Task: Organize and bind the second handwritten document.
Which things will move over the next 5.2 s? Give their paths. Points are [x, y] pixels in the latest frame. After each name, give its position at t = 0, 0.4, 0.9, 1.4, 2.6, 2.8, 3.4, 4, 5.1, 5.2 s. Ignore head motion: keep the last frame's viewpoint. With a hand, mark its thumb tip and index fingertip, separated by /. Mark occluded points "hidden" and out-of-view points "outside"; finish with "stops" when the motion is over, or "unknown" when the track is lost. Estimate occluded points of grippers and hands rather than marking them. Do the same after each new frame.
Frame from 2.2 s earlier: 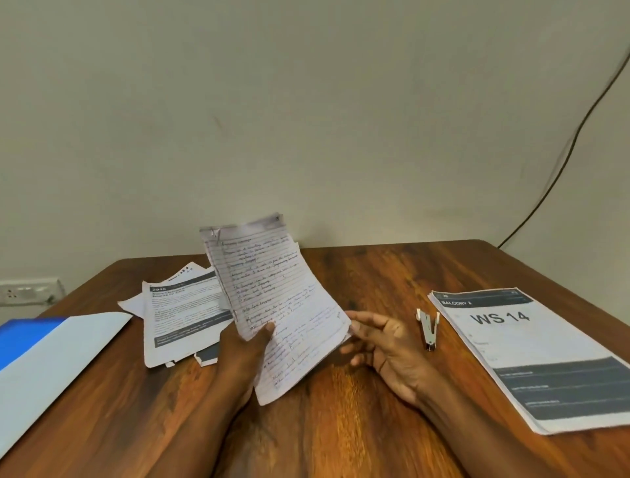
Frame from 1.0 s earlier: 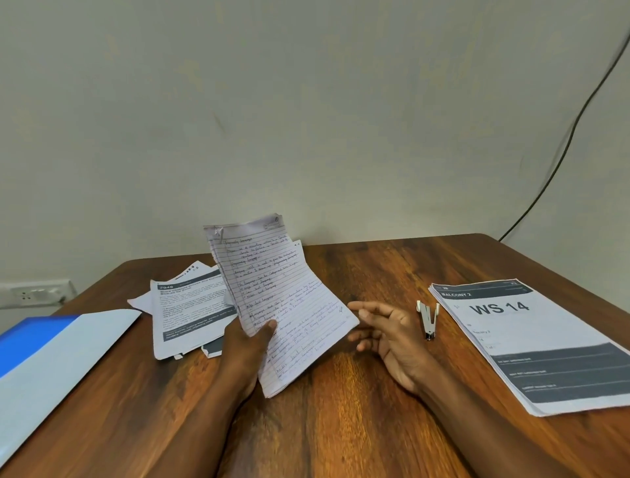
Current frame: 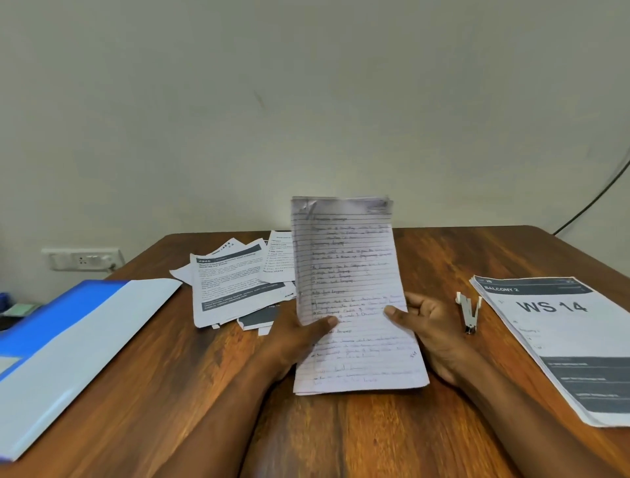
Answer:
stack of handwritten lined pages: [351, 296] [391, 280] [402, 275] [398, 276] [372, 317] [379, 323] [378, 341] [372, 350] [377, 376] [378, 376]
left hand: [336, 320]/[331, 302] [330, 306]/[339, 297] [334, 317]/[339, 318] [339, 324]/[340, 322] [316, 304]/[319, 307] [324, 309]/[324, 310] [325, 311]/[325, 311] [316, 295]/[310, 326] [306, 290]/[313, 307] [307, 290]/[315, 308]
right hand: [388, 310]/[383, 296] [414, 300]/[408, 290] [423, 298]/[419, 288] [420, 299]/[417, 289] [401, 304]/[397, 294] [402, 300]/[399, 295] [409, 295]/[402, 290] [404, 296]/[394, 294] [399, 303]/[392, 296] [400, 303]/[394, 295]

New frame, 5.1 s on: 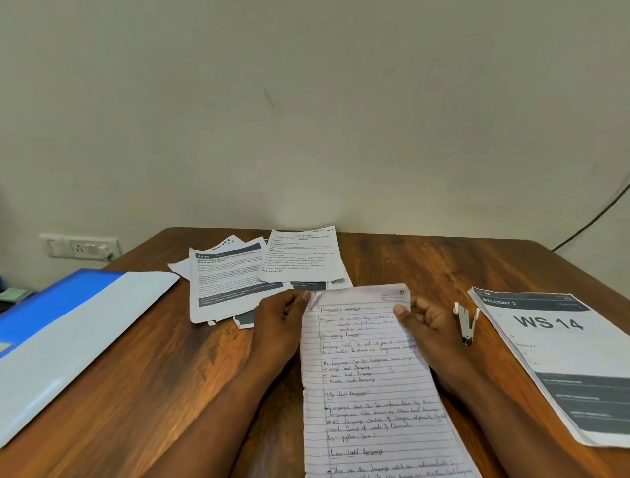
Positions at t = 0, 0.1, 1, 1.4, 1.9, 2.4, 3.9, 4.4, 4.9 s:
stack of handwritten lined pages: [371, 382] [372, 382] [376, 385] [376, 385] [376, 383] [374, 362] [372, 253] stops
left hand: [305, 292]/[311, 309] [306, 292]/[313, 310] [317, 302]/[317, 307] [324, 309]/[317, 305] [328, 306]/[315, 290] [346, 334]/[346, 330] [339, 300]/[335, 283] [330, 314]/[342, 311] [332, 311]/[324, 293]
right hand: [398, 310]/[391, 302] [398, 310]/[392, 302] [396, 311]/[389, 304] [396, 312]/[389, 304] [398, 310]/[392, 303] [423, 296]/[418, 290] [388, 306]/[389, 284] [389, 308]/[391, 289] [385, 315]/[385, 298]

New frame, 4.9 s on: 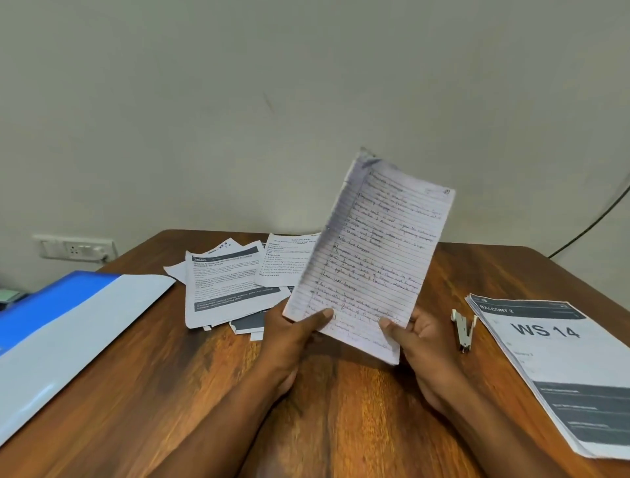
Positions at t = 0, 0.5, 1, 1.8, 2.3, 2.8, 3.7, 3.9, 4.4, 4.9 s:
stack of handwritten lined pages: [374, 258] [381, 292] [356, 292] [362, 289] [361, 292] [348, 287] [322, 298] [301, 313] [286, 338] [283, 343]
left hand: [330, 317]/[322, 299] [315, 313]/[318, 303] [276, 284]/[284, 279] [289, 300]/[290, 291] [291, 321]/[289, 312] [284, 325]/[283, 305] [348, 342]/[335, 298] [372, 367]/[368, 338] [364, 354]/[358, 360] [367, 361]/[382, 350]
right hand: [383, 322]/[383, 305] [416, 298]/[419, 286] [428, 305]/[428, 293] [417, 314]/[421, 296] [409, 326]/[417, 305] [405, 327]/[411, 310] [397, 331]/[402, 319] [387, 338]/[389, 326] [384, 335]/[386, 331] [438, 333]/[475, 323]

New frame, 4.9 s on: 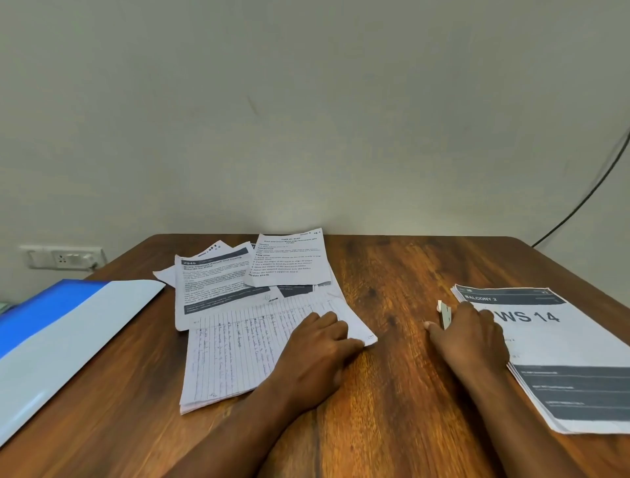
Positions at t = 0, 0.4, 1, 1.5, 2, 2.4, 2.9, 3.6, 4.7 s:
stack of handwritten lined pages: [273, 341] [271, 344] [254, 339] [256, 339] [259, 340] [260, 340] [261, 342] [265, 343] [270, 344]
small white and metal stapler: [446, 317] [430, 314] [377, 323] [381, 330] [375, 329] [370, 337] [371, 345] [373, 339] [378, 345]
left hand: [355, 354]/[369, 343] [354, 355]/[369, 344] [333, 333]/[339, 323] [335, 339]/[340, 329] [333, 337]/[339, 328] [336, 335]/[338, 329] [342, 334]/[337, 333] [347, 337]/[341, 336] [350, 335]/[344, 336]
right hand: [424, 324]/[459, 313] [427, 317]/[438, 308] [382, 321]/[365, 315] [373, 312]/[363, 328] [370, 311]/[365, 337] [362, 320]/[354, 337] [352, 321]/[352, 339] [357, 318]/[356, 332] [361, 324]/[363, 336]

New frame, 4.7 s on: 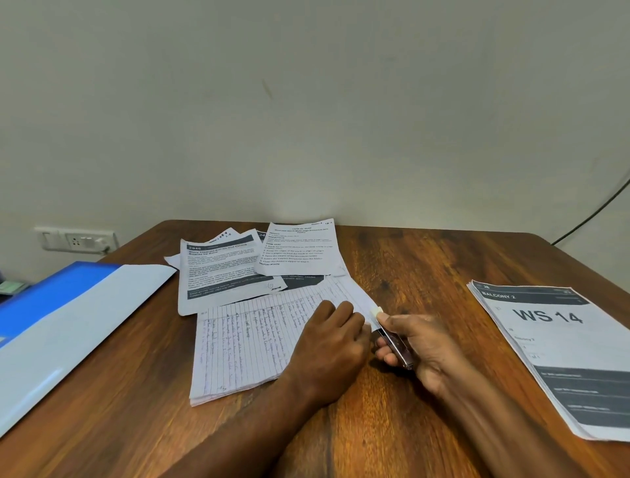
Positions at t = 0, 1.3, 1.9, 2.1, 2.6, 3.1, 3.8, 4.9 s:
stack of handwritten lined pages: [282, 333] [275, 337] [284, 338] [309, 329] [361, 340] [367, 372] [364, 381] [349, 370]
small white and metal stapler: [393, 339] [435, 323] [438, 328] [439, 330] stops
left hand: [364, 328]/[357, 328] [355, 333]/[351, 326] [364, 335]/[358, 330] [371, 326]/[358, 307] [319, 306]/[288, 279] [330, 305]/[317, 283] [328, 303]/[316, 290] [271, 276]/[277, 270]
right hand: [375, 318]/[376, 329] [419, 318]/[448, 331] [378, 314]/[381, 320] [401, 301]/[399, 301] [442, 286]/[439, 284] [415, 292]/[411, 290] [405, 301]/[402, 296] [374, 323]/[375, 302]

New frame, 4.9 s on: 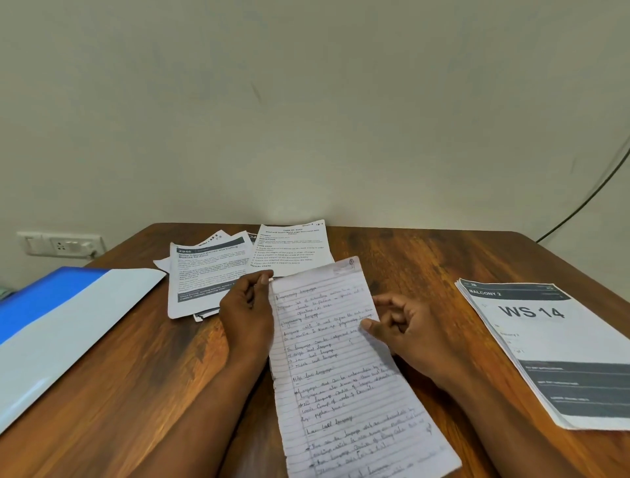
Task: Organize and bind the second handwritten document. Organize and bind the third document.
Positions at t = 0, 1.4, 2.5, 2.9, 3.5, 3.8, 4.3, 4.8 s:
stack of handwritten lined pages: [341, 370] [341, 313] [556, 336] [564, 355] [560, 357] [560, 355] [542, 341] [542, 341]
left hand: [262, 278]/[268, 272] [300, 292]/[301, 297] [497, 317]/[492, 336] [517, 327]/[514, 346] [511, 323]/[509, 340] [524, 331]/[495, 320] [501, 339]/[501, 339] [322, 293]/[321, 286]
right hand: [365, 322]/[365, 302] [388, 303]/[388, 298] [601, 322]/[613, 322] [624, 348]/outside [627, 346]/outside [629, 352]/outside [568, 336]/[581, 326] [371, 294]/[377, 295]

